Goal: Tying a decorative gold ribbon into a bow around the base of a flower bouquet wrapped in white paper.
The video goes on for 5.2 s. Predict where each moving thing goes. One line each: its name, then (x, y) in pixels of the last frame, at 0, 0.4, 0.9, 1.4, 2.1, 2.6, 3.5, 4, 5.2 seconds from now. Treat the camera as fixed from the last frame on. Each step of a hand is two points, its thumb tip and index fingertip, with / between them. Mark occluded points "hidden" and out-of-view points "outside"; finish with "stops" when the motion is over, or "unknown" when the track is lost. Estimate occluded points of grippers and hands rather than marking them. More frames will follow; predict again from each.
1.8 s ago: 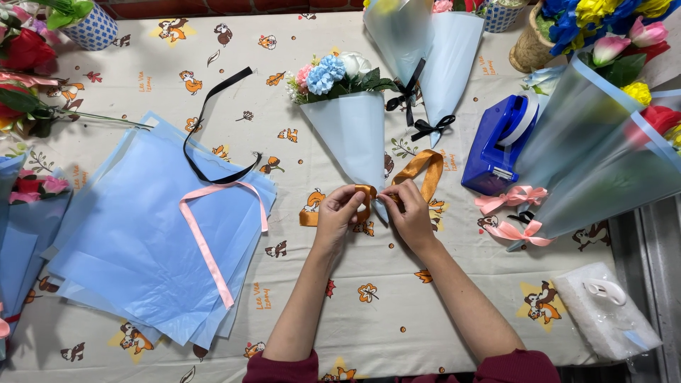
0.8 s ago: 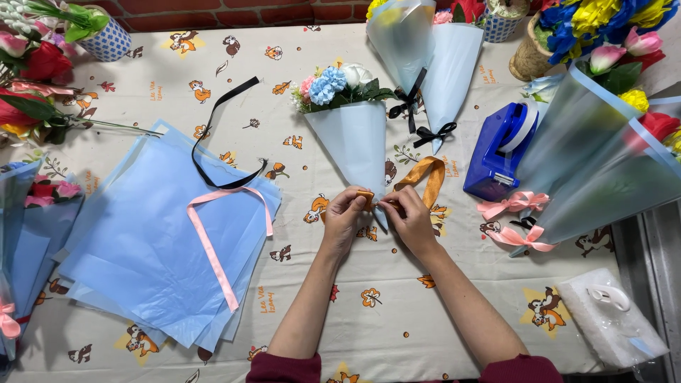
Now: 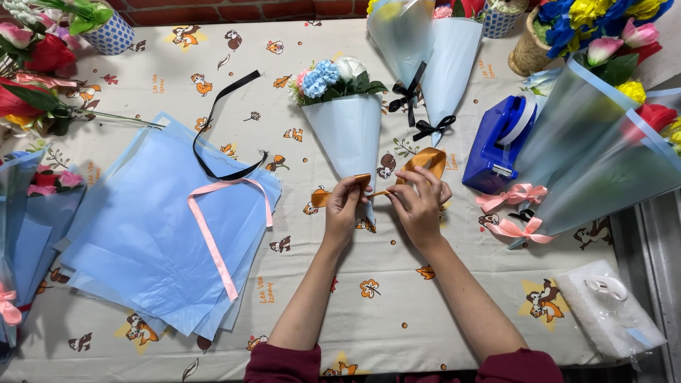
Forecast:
gold satin ribbon: (379, 193) (372, 193) (365, 195) (358, 197) (361, 193) (362, 192) (356, 192) (358, 194) (363, 192)
wrapped bouquet with blue, white and pink flowers: (345, 126) (339, 136) (335, 141) (335, 137) (337, 131) (336, 127) stops
left hand: (357, 185)/(363, 178) (359, 196)/(368, 193) (359, 198)/(367, 194) (351, 193)/(355, 184) (347, 191)/(352, 182) (349, 192)/(354, 181) (352, 186)/(363, 193) (349, 185)/(359, 182) (373, 198)/(373, 184)
right hand: (388, 191)/(392, 191) (381, 180)/(387, 181) (374, 185)/(379, 189) (366, 209)/(364, 203) (367, 195)/(369, 196) (367, 200)/(377, 192) (355, 203)/(370, 190) (367, 192)/(370, 189) (364, 196)/(366, 198)

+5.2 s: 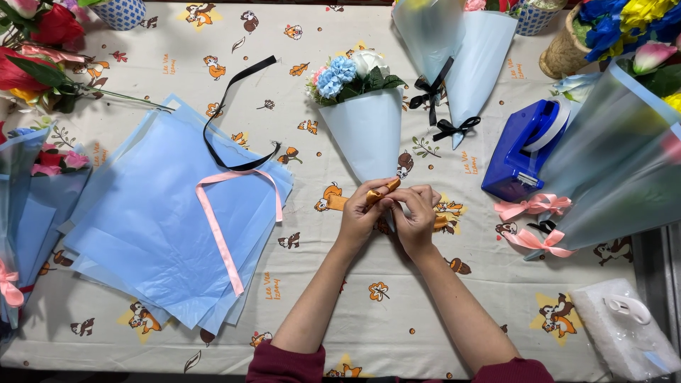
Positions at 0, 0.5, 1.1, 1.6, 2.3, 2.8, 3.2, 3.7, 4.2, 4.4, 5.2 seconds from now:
gold satin ribbon: (384, 191) (383, 198) (382, 192) (382, 191) (380, 190) (384, 191) (381, 192) (383, 201) (385, 204) (386, 209) (387, 203)
wrapped bouquet with blue, white and pink flowers: (362, 119) (362, 121) (363, 121) (362, 121) (364, 122) (365, 123) (365, 122) (366, 130) (365, 136) (364, 136) (363, 130)
left hand: (396, 199)/(395, 184) (375, 187)/(385, 189) (375, 187)/(381, 200) (376, 185)/(380, 196) (379, 184)/(385, 192) (382, 184)/(387, 192) (381, 185)/(387, 193) (385, 191)/(384, 204) (385, 194)/(384, 204) (390, 197)/(389, 201) (383, 193)/(370, 194)
right hand: (385, 196)/(387, 198) (394, 194)/(402, 190) (381, 198)/(389, 199) (392, 192)/(400, 180) (390, 197)/(390, 181) (390, 198)/(396, 177) (394, 196)/(396, 177) (397, 196)/(390, 192) (391, 202)/(387, 197) (393, 202)/(394, 201) (400, 196)/(399, 199)

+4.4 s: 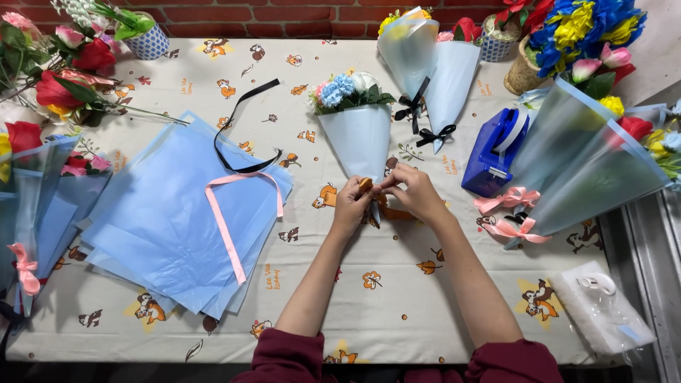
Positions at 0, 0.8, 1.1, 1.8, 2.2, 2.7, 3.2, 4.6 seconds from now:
gold satin ribbon: (377, 197) (376, 191) (366, 189) (370, 193) (371, 192) (366, 185) (368, 190) (388, 188)
wrapped bouquet with blue, white and pink flowers: (355, 133) (355, 127) (353, 124) (355, 127) (355, 128) (355, 122) (354, 119) (365, 118)
left hand: (380, 187)/(379, 191) (373, 183)/(362, 185) (368, 179)/(359, 185) (379, 190)/(365, 190) (383, 190)/(368, 191) (379, 182)/(368, 185) (381, 185)/(370, 187) (384, 188)/(375, 192)
right hand: (382, 189)/(383, 187) (388, 182)/(387, 184) (376, 202)/(373, 202) (377, 196)/(376, 190) (382, 198)/(377, 191) (379, 189)/(377, 187) (372, 182)/(373, 181) (396, 177)/(396, 178)

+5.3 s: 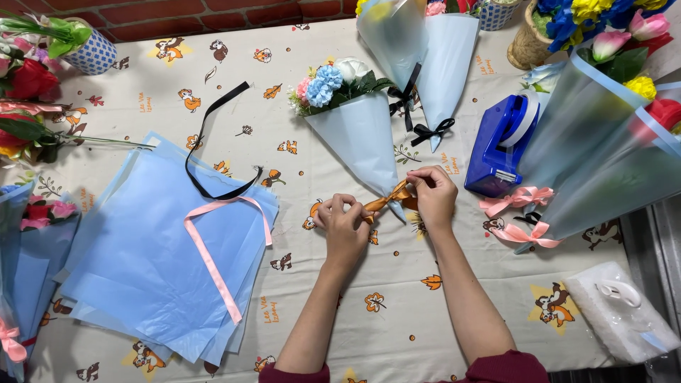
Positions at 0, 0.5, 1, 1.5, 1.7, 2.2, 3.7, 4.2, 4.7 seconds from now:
gold satin ribbon: (387, 199) (378, 197) (369, 195) (370, 205) (374, 204) (375, 205) (400, 196) (380, 204) (366, 209)
left hand: (366, 218)/(365, 221) (355, 210)/(357, 199) (356, 205)/(361, 194) (352, 205)/(351, 187) (345, 204)/(350, 187) (354, 196)/(354, 189) (378, 211)/(369, 207) (355, 198)/(354, 198) (346, 194)/(346, 189)
right hand: (407, 172)/(411, 175) (394, 185)/(388, 177) (371, 198)/(376, 194) (382, 209)/(378, 219) (391, 215)/(385, 229) (387, 196)/(388, 195) (457, 188)/(446, 198) (387, 236)/(383, 233) (392, 215)/(392, 207)

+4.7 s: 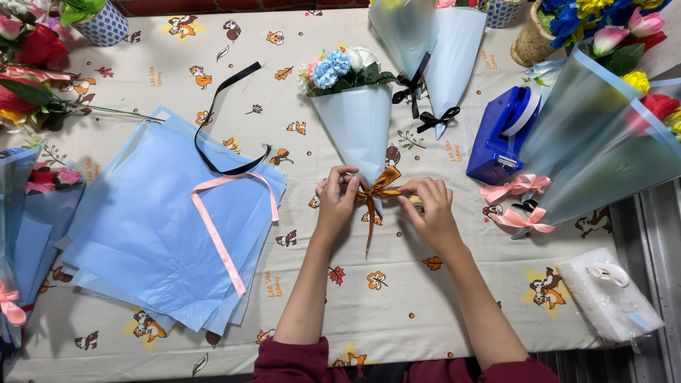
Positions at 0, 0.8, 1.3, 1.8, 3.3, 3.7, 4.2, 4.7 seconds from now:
left hand: (356, 177)/(355, 173) (351, 178)/(358, 171) (357, 179)/(365, 179) (361, 180)/(365, 175) (363, 182)/(366, 181) (362, 186)/(364, 185) (366, 188)/(369, 189) (374, 188)/(373, 184)
right hand: (399, 199)/(400, 192) (389, 222)/(395, 224) (383, 188)/(392, 191) (403, 175)/(402, 182) (417, 180)/(409, 188) (415, 181)/(407, 190) (414, 182)/(407, 190) (411, 181)/(417, 171)

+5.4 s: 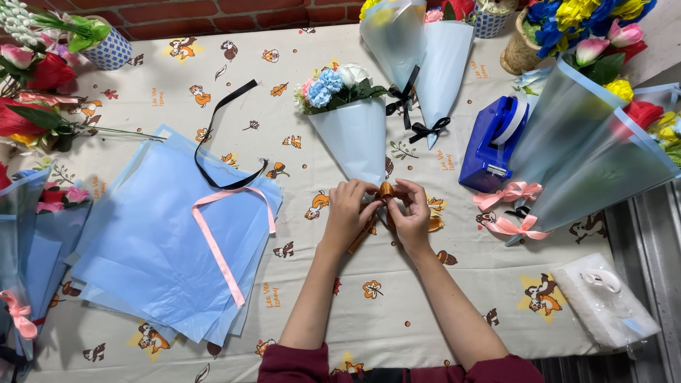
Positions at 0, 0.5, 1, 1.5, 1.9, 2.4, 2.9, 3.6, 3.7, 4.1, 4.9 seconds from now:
left hand: (381, 201)/(377, 191) (372, 194)/(372, 192) (367, 193)/(362, 181) (386, 202)/(383, 197) (383, 202)/(383, 201) (369, 200)/(370, 204) (385, 204)/(380, 206) (380, 201)/(380, 193) (379, 198)/(380, 191) (382, 202)/(381, 198) (375, 204)/(382, 197)
right hand: (387, 199)/(398, 181) (391, 193)/(394, 184) (389, 196)/(388, 190) (395, 192)/(392, 186) (397, 191)/(395, 185) (385, 195)/(383, 202) (400, 187)/(393, 197) (413, 182)/(403, 178) (408, 185)/(400, 179) (403, 192)/(398, 180) (396, 198)/(400, 197)

